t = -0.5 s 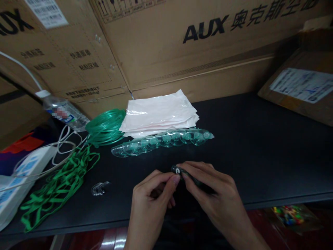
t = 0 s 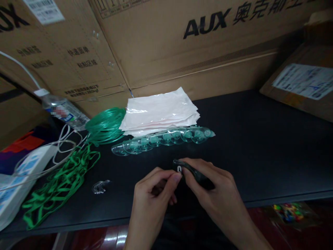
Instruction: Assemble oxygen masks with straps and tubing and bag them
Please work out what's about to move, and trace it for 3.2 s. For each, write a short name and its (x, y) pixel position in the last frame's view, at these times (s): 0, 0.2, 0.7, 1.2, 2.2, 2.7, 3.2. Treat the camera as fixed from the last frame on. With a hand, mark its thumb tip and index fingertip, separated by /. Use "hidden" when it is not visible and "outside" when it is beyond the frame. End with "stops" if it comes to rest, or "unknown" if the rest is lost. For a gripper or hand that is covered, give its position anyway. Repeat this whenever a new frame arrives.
clear green oxygen mask: (193, 172) (191, 170) (185, 169) (185, 171) (187, 177) (183, 166) (186, 166)
small metal nose clip: (180, 169) (177, 167) (172, 165) (169, 168) (177, 179) (139, 182) (148, 200)
left hand: (179, 175)/(183, 178) (179, 174)/(182, 178) (174, 169)/(176, 176) (172, 171)/(174, 177) (179, 187)/(180, 170) (140, 185)/(140, 164) (154, 211)/(151, 179)
right hand: (185, 170)/(177, 164) (185, 170)/(178, 159) (182, 180)/(175, 156) (184, 182)/(176, 165) (182, 181)/(174, 170) (181, 176)/(179, 161) (174, 201)/(159, 198)

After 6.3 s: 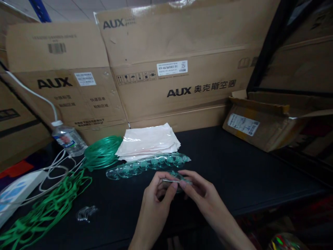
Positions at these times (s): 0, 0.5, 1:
clear green oxygen mask: (174, 181) (188, 156) (183, 158)
left hand: (176, 181)/(175, 178) (174, 158)/(180, 155) (173, 156)/(178, 156)
right hand: (181, 180)/(178, 174) (197, 149)/(196, 149) (189, 156)/(186, 154)

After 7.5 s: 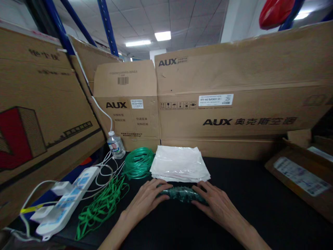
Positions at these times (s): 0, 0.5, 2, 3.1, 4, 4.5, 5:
nested bunch of green oxygen masks: (182, 194) (183, 196) (168, 199) (173, 201) (171, 199) (172, 200) (168, 198)
left hand: (167, 199)/(173, 188) (167, 201)/(170, 183) (150, 185)/(153, 180) (171, 204)/(175, 201) (166, 202)/(171, 201) (166, 201)/(171, 199) (175, 211)/(180, 204)
right hand: (196, 201)/(191, 189) (205, 204)/(200, 195) (182, 224)/(180, 203) (176, 225)/(177, 199) (181, 213)/(178, 206) (179, 220)/(178, 201) (194, 203)/(191, 193)

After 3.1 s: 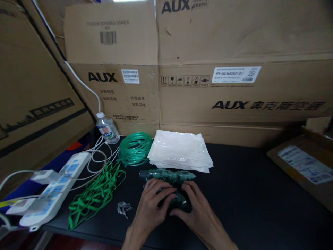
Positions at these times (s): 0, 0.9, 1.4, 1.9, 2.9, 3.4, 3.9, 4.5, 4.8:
nested bunch of green oxygen masks: (174, 189) (172, 187) (173, 189) (169, 187) (174, 185) (175, 183) (165, 183) stops
clear green oxygen mask: (185, 176) (185, 176) (185, 176) (185, 176) (192, 177) (207, 202) (206, 207) (210, 217) (212, 222)
left hand: (172, 194)/(177, 191) (167, 192)/(172, 191) (167, 190)/(172, 189) (177, 200)/(183, 195) (171, 193)/(177, 187) (174, 195)/(178, 181) (143, 224)/(145, 215) (129, 221)/(136, 210) (144, 215)/(146, 202)
right hand: (176, 210)/(178, 188) (183, 202)/(179, 194) (180, 208)/(180, 190) (197, 191)/(194, 181) (194, 180)/(191, 171) (216, 203)/(206, 194) (210, 207)/(200, 194) (209, 214)/(198, 200) (206, 219)/(198, 202)

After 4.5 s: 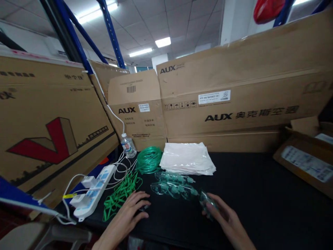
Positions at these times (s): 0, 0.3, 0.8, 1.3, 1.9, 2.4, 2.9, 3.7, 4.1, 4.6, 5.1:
clear green oxygen mask: (208, 203) (209, 207) (203, 212) (203, 211) (201, 208) (204, 205) (206, 204) (201, 201) stops
small metal nose clip: hidden (153, 199) (182, 205) (190, 212) (190, 212) (191, 206) (193, 208) (190, 205) (191, 206) stops
left hand: (147, 214)/(152, 205) (158, 204)/(159, 195) (186, 207)/(183, 199) (193, 217)/(195, 207) (192, 215)/(194, 207) (193, 209)/(192, 201) (197, 212)/(196, 204) (191, 207)/(191, 199) (190, 206)/(191, 199) (191, 207)/(191, 199) (194, 207)/(192, 201)
right hand: (208, 202)/(202, 196) (206, 207)/(201, 197) (203, 221)/(201, 207) (201, 222)/(200, 205) (197, 214)/(198, 201) (200, 212)/(201, 197) (203, 212)/(200, 205) (196, 206)/(194, 202) (197, 206)/(195, 203) (197, 205)/(195, 205) (199, 207)/(195, 204)

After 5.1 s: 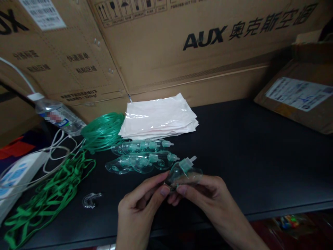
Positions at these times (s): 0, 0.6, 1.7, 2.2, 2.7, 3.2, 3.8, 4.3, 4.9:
clear green oxygen mask: (183, 175) (183, 176) (182, 191) (174, 190) (171, 193) (170, 185) (171, 185) stops
small metal nose clip: (168, 185) hidden (160, 184) (160, 193) (167, 186) (167, 184) (168, 187) (170, 187) (171, 190)
left hand: (170, 184)/(166, 175) (169, 183)/(167, 177) (165, 187)/(165, 191) (161, 196)/(162, 202) (161, 182)/(162, 174) (162, 180)/(162, 173) (166, 183)/(166, 179) (165, 187)/(168, 181) (165, 186)/(167, 181)
right hand: (176, 187)/(169, 184) (174, 191)/(172, 192) (165, 217)/(164, 200) (187, 193)/(172, 188) (173, 209)/(170, 187) (177, 187)/(168, 190) (181, 185)/(172, 185) (182, 194)/(169, 187) (178, 193)/(166, 186)

